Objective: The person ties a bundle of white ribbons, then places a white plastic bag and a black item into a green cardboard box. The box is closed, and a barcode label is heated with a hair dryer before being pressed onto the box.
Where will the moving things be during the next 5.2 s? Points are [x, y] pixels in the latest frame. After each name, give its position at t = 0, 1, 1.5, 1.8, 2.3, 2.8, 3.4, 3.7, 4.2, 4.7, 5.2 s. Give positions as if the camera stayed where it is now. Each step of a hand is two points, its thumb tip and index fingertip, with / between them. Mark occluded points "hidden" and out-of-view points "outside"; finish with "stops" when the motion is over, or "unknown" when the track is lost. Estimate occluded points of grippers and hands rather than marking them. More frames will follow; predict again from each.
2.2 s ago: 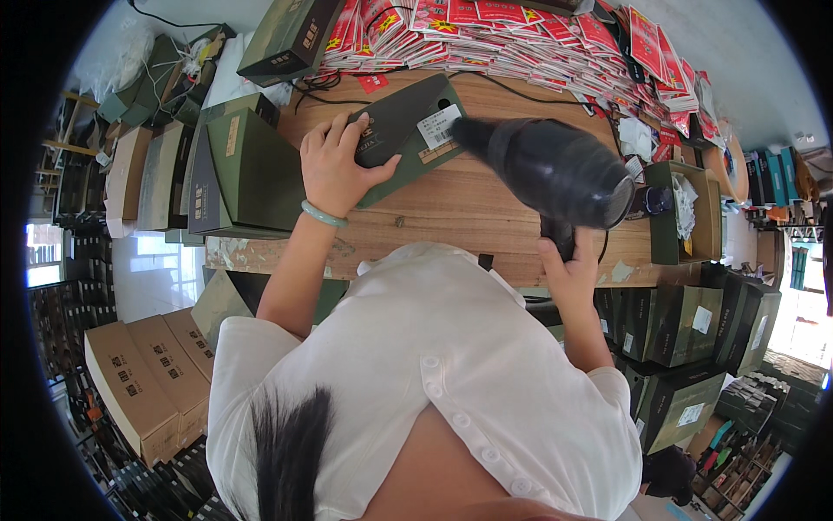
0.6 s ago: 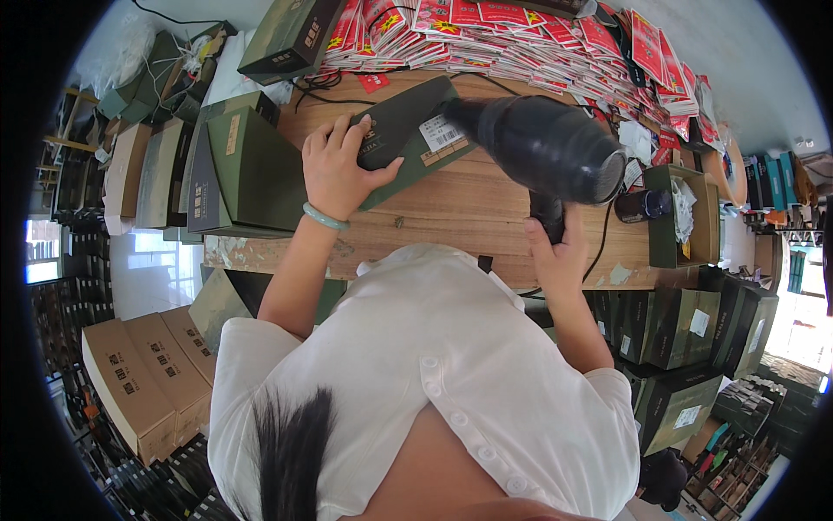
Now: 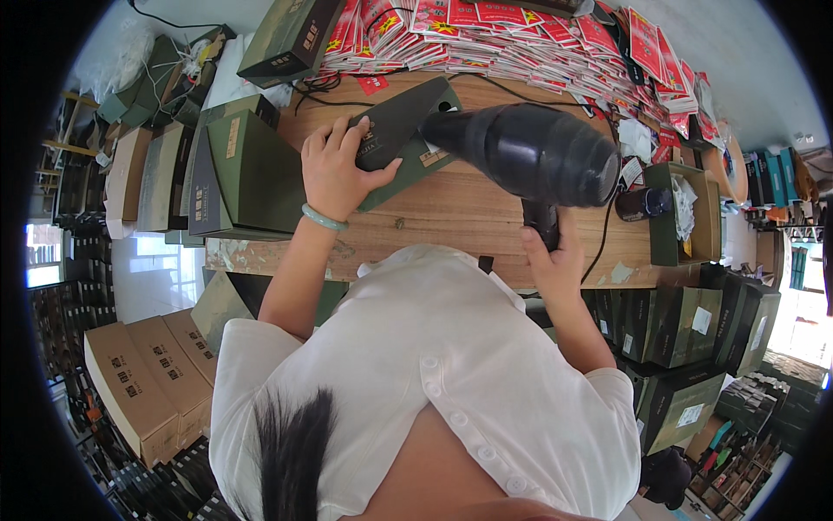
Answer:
black hair dryer: [536, 154] [548, 155] [551, 174] [554, 180] [551, 168] [542, 156] [535, 145] [536, 154] [527, 161] [512, 158] [554, 156]
right hand: [519, 230]/[544, 201] [525, 229]/[547, 203] [533, 249]/[555, 221] [530, 247]/[559, 218] [532, 243]/[559, 212] [528, 233]/[549, 202] [522, 222]/[545, 193] [516, 226]/[542, 194] [514, 235]/[544, 199] [506, 235]/[535, 202] [531, 232]/[558, 204]

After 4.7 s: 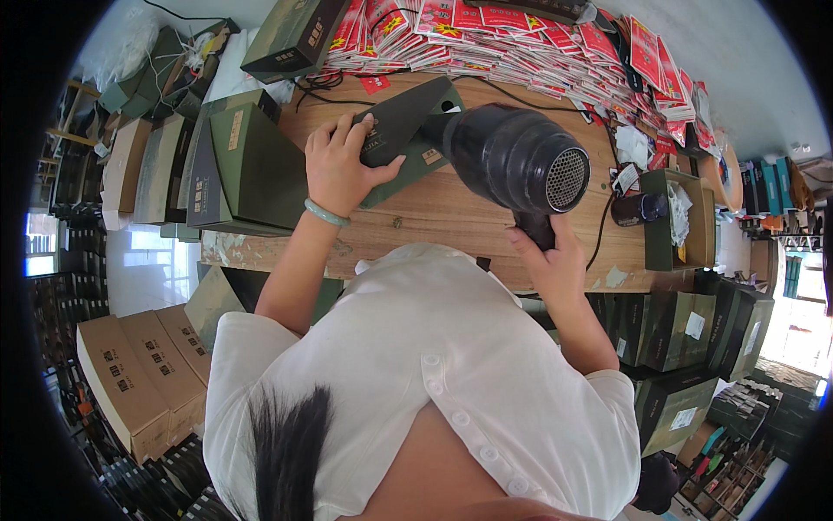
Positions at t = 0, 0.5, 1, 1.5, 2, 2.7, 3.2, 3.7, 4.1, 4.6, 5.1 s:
black hair dryer: [514, 158] [554, 158] [540, 168] [553, 143] [580, 149] [559, 182] [542, 184] stops
green shoebox with round hole: [405, 136] [406, 136] [405, 137] [406, 140] [401, 142] [418, 205] [416, 210] [418, 216] stops
right hand: [506, 233]/[535, 201] [530, 231]/[557, 205] [533, 242]/[556, 215] [530, 216]/[551, 191] [555, 208]/[565, 201] [546, 203]/[561, 204] [479, 177]/[479, 160] [482, 182]/[471, 171] [488, 184]/[488, 173] [486, 187]/[488, 185] [496, 205]/[490, 199]

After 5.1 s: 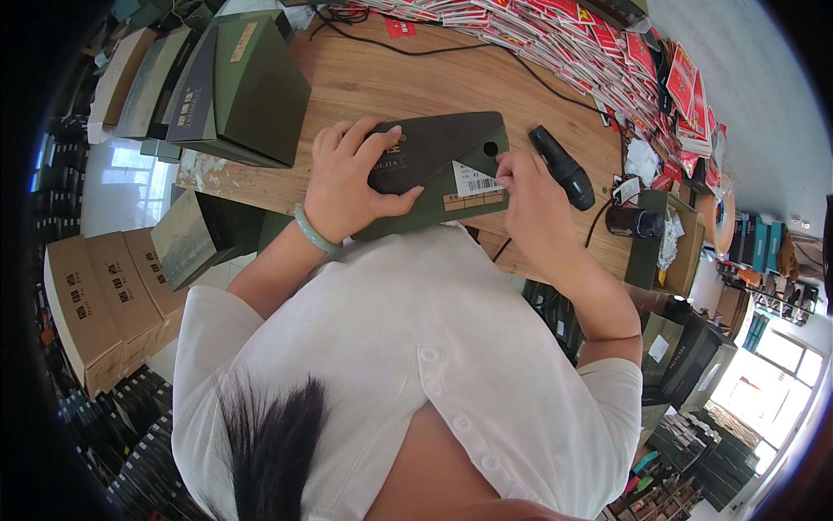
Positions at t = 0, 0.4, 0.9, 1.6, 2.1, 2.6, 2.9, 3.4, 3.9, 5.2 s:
green shoebox with round hole: [424, 173] [424, 171] [423, 169] [530, 99] [526, 92] stops
green shoebox: [242, 92] [242, 92] [242, 92] [242, 92] [249, 91] [348, 133] [351, 139] stops
left hand: [403, 188]/[399, 133] [406, 187]/[397, 132] [406, 183]/[399, 131] [499, 41]/outside [254, 108]/[212, 51] [309, 190]/[344, 95] [317, 197]/[366, 139] [321, 201]/[375, 171] [339, 199]/[389, 168] [335, 206]/[353, 205]
right hand: [512, 181]/[508, 173] [518, 190]/[513, 179] [537, 195]/[532, 188] [586, 173]/[615, 168] [475, 140]/[513, 115] [408, 153]/[437, 120] [406, 163]/[421, 134] [403, 164]/[415, 133] [399, 141]/[411, 126] [376, 204]/[402, 137]

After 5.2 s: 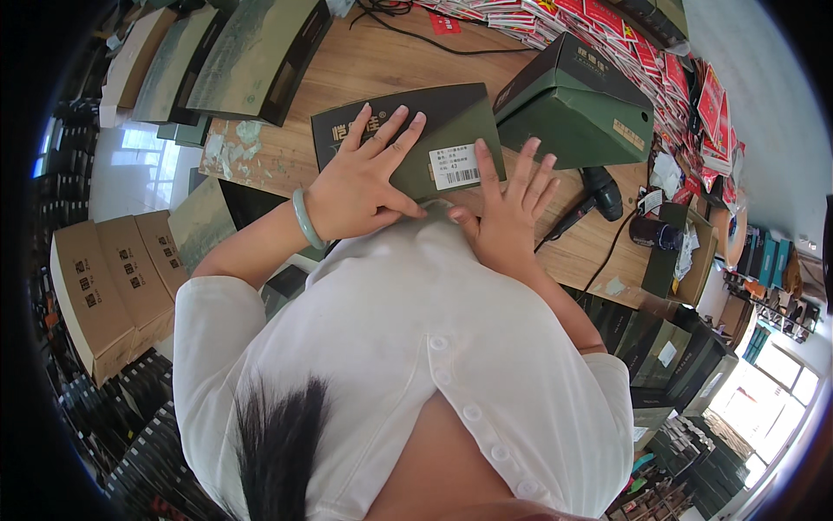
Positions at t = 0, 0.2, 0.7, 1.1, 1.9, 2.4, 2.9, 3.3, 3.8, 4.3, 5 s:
green shoebox with round hole: [575, 104] [575, 104] [575, 104] [575, 104] [575, 104] [575, 104] [575, 104] [575, 104] [574, 123] [525, 178] [289, 269]
green shoebox: [410, 143] [411, 142] [406, 143] [404, 145] [412, 145] [394, 144] [360, 69] [358, 97] [363, 88] stops
left hand: [400, 212]/[420, 213] [398, 211]/[422, 213] [382, 188]/[391, 193] [377, 175]/[379, 182] [401, 201]/[408, 90] [369, 191]/[409, 93] [343, 132]/[364, 59] [333, 168]/[353, 158] [453, 125]/[444, 109] [507, 160]/[500, 183] [303, 347]/[313, 318]
right hand: [440, 212]/[472, 148] [449, 205]/[485, 146] [380, 119]/[433, 53] [410, 109]/[468, 48] [521, 413]/[509, 389] [624, 463]/[647, 420] [513, 414]/[496, 345] [604, 480]/[660, 403] [598, 179]/[630, 167] [599, 213]/[576, 200] [503, 197]/[494, 198]

